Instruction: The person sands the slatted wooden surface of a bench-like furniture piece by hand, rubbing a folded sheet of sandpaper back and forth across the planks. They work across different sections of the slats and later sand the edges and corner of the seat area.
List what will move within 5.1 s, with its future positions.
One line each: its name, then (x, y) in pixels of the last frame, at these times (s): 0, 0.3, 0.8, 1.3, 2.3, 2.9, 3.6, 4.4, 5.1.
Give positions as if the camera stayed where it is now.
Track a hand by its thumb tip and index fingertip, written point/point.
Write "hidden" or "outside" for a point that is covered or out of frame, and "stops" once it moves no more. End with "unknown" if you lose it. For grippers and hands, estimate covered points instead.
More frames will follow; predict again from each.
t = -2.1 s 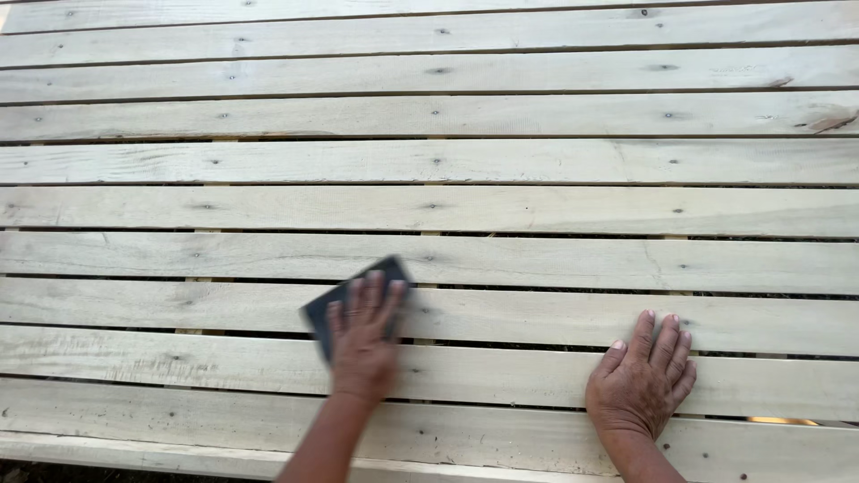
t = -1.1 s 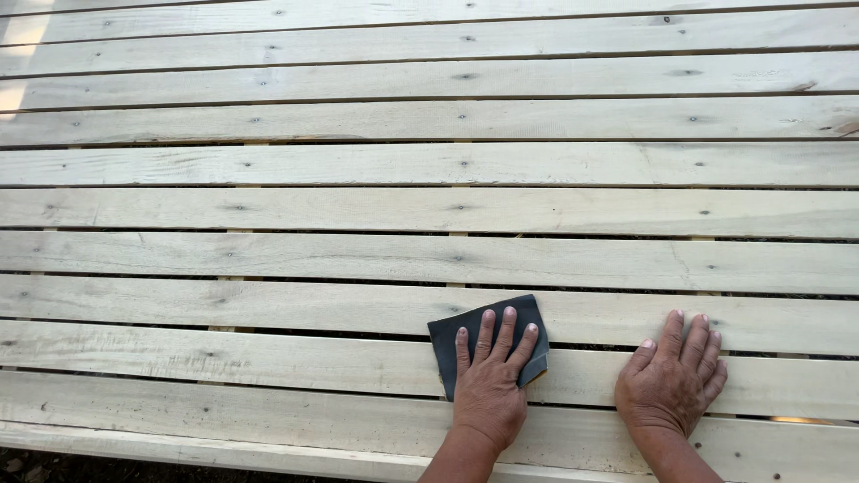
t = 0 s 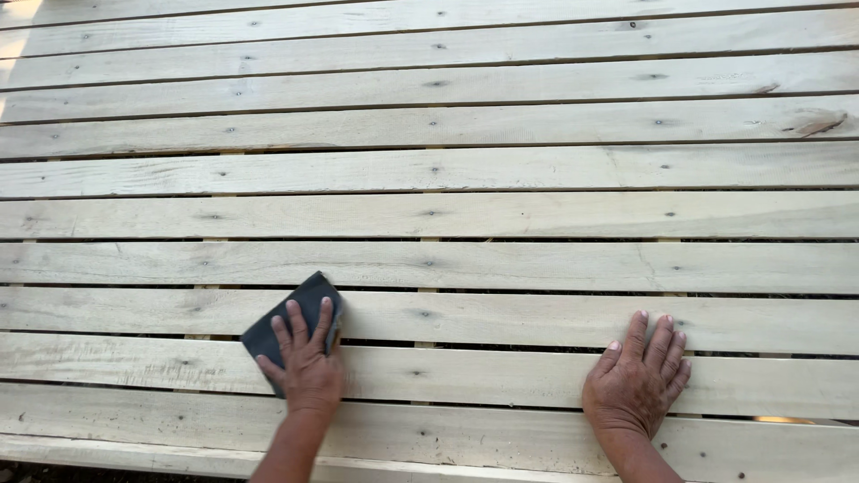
folded dark sandpaper sheet: (295, 333) (524, 358) (630, 360) (466, 354) (534, 318) (510, 312) (570, 316) (598, 334) (529, 326)
left hand: (342, 337)/(336, 295) (522, 389)/(564, 356) (650, 388)/(684, 350) (506, 354)/(494, 307) (551, 337)/(565, 345) (529, 338)/(541, 339) (605, 338)/(605, 328) (648, 355)/(653, 356) (571, 349)/(578, 354)
right hand: (613, 344)/(645, 312) (589, 360)/(591, 317) (750, 363)/(779, 330) (744, 362)/(780, 327) (743, 356)/(774, 321) (738, 359)/(773, 323) (742, 363)/(776, 328) stops

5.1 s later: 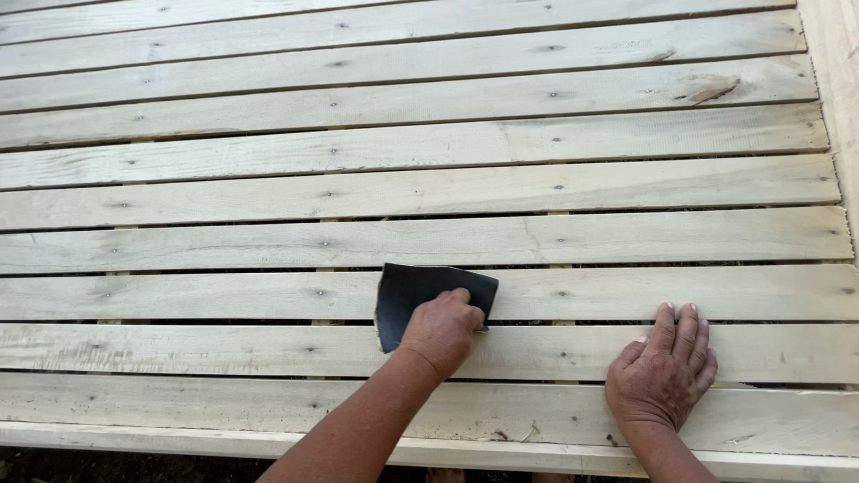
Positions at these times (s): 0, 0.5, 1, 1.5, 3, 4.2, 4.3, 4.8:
folded dark sandpaper sheet: (432, 307) (423, 304) (419, 305) (429, 308) (403, 279) stops
left hand: (471, 328)/(478, 334) (448, 334)/(457, 347) (448, 318)/(467, 319) (469, 328)/(477, 334) (438, 285)/(450, 277) stops

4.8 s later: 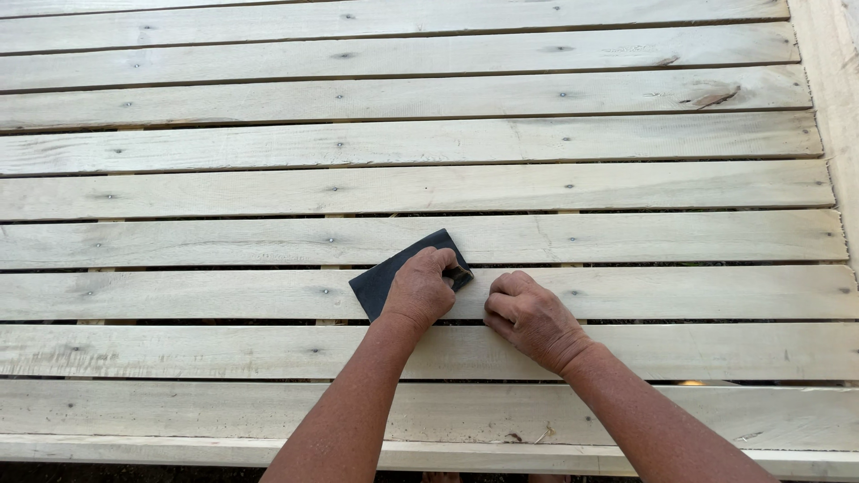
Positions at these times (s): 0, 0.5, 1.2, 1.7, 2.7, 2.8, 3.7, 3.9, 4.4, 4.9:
folded dark sandpaper sheet: (409, 275) (408, 275) (486, 300) (454, 301) (446, 301) (448, 299) (421, 296) (429, 304) (389, 271) (400, 262)
left hand: (446, 283)/(453, 276) (445, 284)/(453, 276) (524, 319)/(533, 325) (491, 321)/(502, 330) (473, 326)/(487, 332) (481, 326)/(495, 332) (463, 315)/(478, 319) (473, 322)/(482, 324) (434, 289)/(453, 275) (470, 333)/(488, 329)
right hand: (485, 317)/(491, 312) (484, 316)/(486, 309) (572, 320)/(584, 296) (564, 323)/(578, 294) stops

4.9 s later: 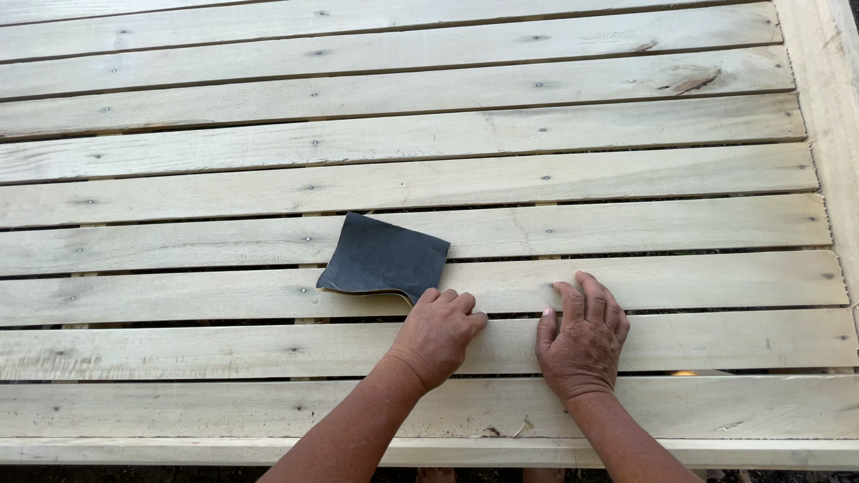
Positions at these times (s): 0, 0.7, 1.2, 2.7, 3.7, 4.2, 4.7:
folded dark sandpaper sheet: (384, 259) (392, 254) (391, 249) (420, 293) (404, 294) (316, 298) (275, 302)
left hand: (455, 329)/(474, 324) (459, 323)/(465, 324) (440, 295)/(443, 302) (442, 317)/(452, 326) (421, 319)/(437, 322) (340, 315)/(357, 318) (310, 316)/(324, 317)

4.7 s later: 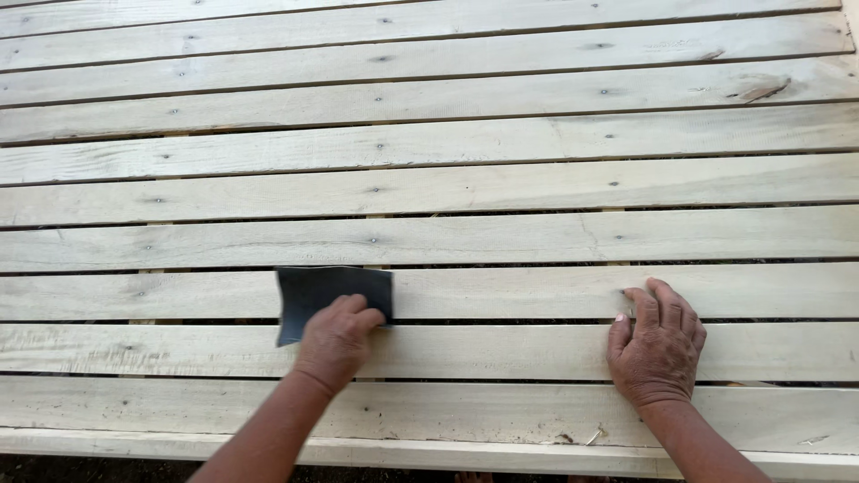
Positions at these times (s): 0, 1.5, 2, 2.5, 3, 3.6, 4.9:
folded dark sandpaper sheet: (334, 303) (543, 334) (364, 317) (339, 308) (321, 339) (333, 341) (424, 378)
left hand: (368, 318)/(382, 319) (579, 364)/(591, 335) (414, 316)/(392, 276) (390, 303)/(381, 269) (371, 328)/(367, 295) (379, 328)/(372, 299) (449, 414)/(473, 403)
right hand: (620, 321)/(632, 291) (626, 321)/(637, 292) (618, 319)/(630, 290) (550, 373)/(546, 365) (599, 421)/(555, 436) (576, 411)/(580, 414) (574, 341)/(564, 354)

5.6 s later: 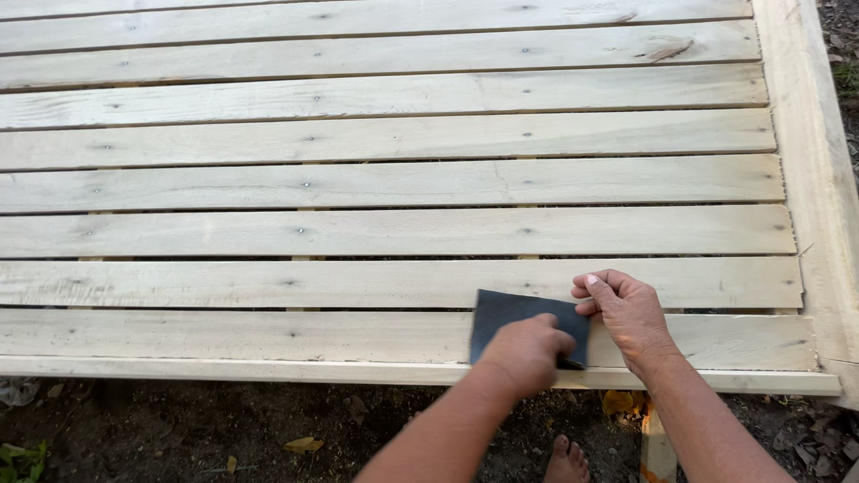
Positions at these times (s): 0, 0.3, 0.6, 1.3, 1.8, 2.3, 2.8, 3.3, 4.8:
folded dark sandpaper sheet: (529, 330) (406, 327) (580, 331) (668, 331) (691, 330) (622, 333) (428, 327) (422, 327) (450, 332)
left hand: (545, 367)/(566, 360) (430, 354)/(447, 357) (597, 367)/(613, 359) (688, 363)/(706, 361) (717, 369)/(730, 363) (637, 364)/(655, 363) (448, 347)/(463, 347) (422, 348)/(446, 348) (466, 365)/(481, 360)
right hand: (590, 279)/(578, 284) (673, 286)/(658, 288) (662, 289)/(645, 291) (762, 276)/(720, 286) outside/(788, 242) outside/(789, 245) (822, 243)/(753, 252) (580, 301)/(585, 277) (580, 308)/(604, 273)

